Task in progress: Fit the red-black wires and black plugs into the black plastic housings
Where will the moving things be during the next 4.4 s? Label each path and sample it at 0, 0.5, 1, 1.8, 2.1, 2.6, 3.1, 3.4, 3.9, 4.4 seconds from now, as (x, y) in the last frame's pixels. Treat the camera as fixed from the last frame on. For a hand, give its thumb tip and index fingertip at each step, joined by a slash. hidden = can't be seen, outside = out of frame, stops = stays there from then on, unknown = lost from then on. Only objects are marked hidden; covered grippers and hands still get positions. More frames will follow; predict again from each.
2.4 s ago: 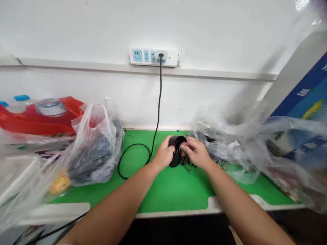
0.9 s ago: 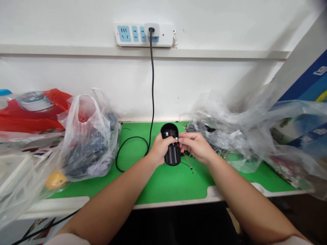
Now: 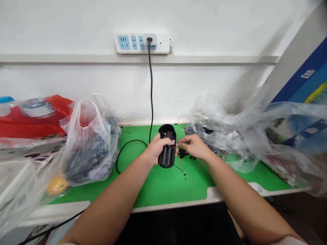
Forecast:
right hand: (178, 147)/(178, 148) (182, 145)/(180, 140) (180, 142)/(178, 139) (179, 144)/(179, 143) (180, 144)/(179, 142) (180, 144)/(179, 143) (179, 145)/(178, 143) (180, 144)/(179, 142) (181, 144)/(180, 142) (181, 146)/(180, 145)

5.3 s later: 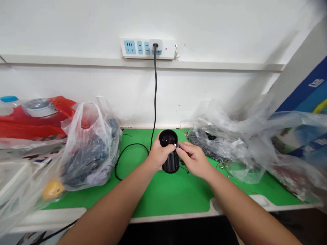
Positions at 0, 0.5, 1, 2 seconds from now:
black plastic housing with wires: (170, 151) (170, 151) (172, 154) (182, 147)
left hand: (177, 147)/(173, 138) (176, 146)/(173, 135) (178, 150)/(174, 138) (190, 160)/(187, 147)
right hand: (178, 150)/(178, 157) (178, 151)/(174, 155) (180, 155)/(175, 159) (185, 141)/(183, 131)

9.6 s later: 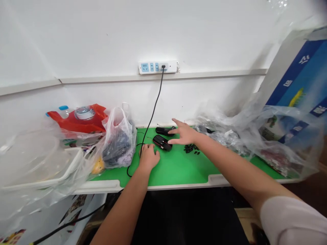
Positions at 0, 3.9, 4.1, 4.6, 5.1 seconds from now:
black plastic housing with wires: (162, 142) (150, 139) (146, 137) (145, 136) (146, 134)
black plastic housing with wires: hidden hidden (181, 143) (159, 146) (159, 142)
black plastic housing with wires: hidden hidden (182, 132) (159, 126) (175, 121)
black plastic housing with wires: hidden hidden (193, 128) (169, 135) (193, 126)
left hand: (157, 150)/(154, 145) (164, 151)/(162, 139) (160, 148)/(156, 137) (154, 143)/(152, 135) unknown

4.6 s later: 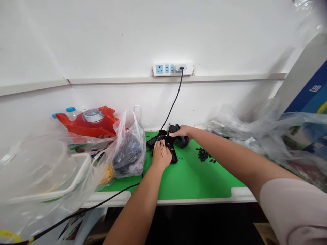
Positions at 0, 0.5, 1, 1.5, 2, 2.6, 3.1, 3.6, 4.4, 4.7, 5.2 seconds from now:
black plastic housing with wires: (171, 151) (172, 147) (174, 141) stops
black plastic housing with wires: (174, 131) (194, 125) stops
black plastic housing with wires: (182, 140) (210, 131) (210, 130) (192, 133) (190, 135) (188, 136) (190, 139) (191, 142) (191, 144) stops
right hand: (172, 137)/(177, 134) (219, 120)/(211, 123) (222, 126)/(211, 125) (202, 148)/(198, 128) (199, 142)/(194, 134) (204, 136)/(200, 136) (203, 156)/(202, 158) (200, 144)/(201, 146) (205, 140)/(202, 138) (204, 140)/(201, 138) (203, 141)/(202, 141)

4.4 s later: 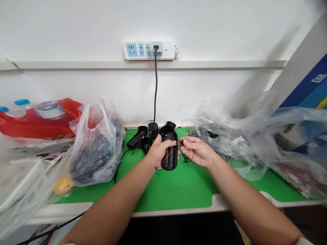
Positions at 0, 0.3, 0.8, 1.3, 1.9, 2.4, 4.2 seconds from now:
left hand: (176, 142)/(171, 137) (177, 141)/(170, 133) (179, 143)/(171, 130) (179, 143)/(171, 130) (174, 141)/(168, 130) (175, 144)/(170, 130) outside
right hand: (184, 143)/(182, 140) (183, 144)/(181, 140) (182, 144)/(182, 143) (182, 144)/(182, 144) (176, 147)/(179, 155) (177, 150)/(174, 153) (163, 163)/(161, 151)

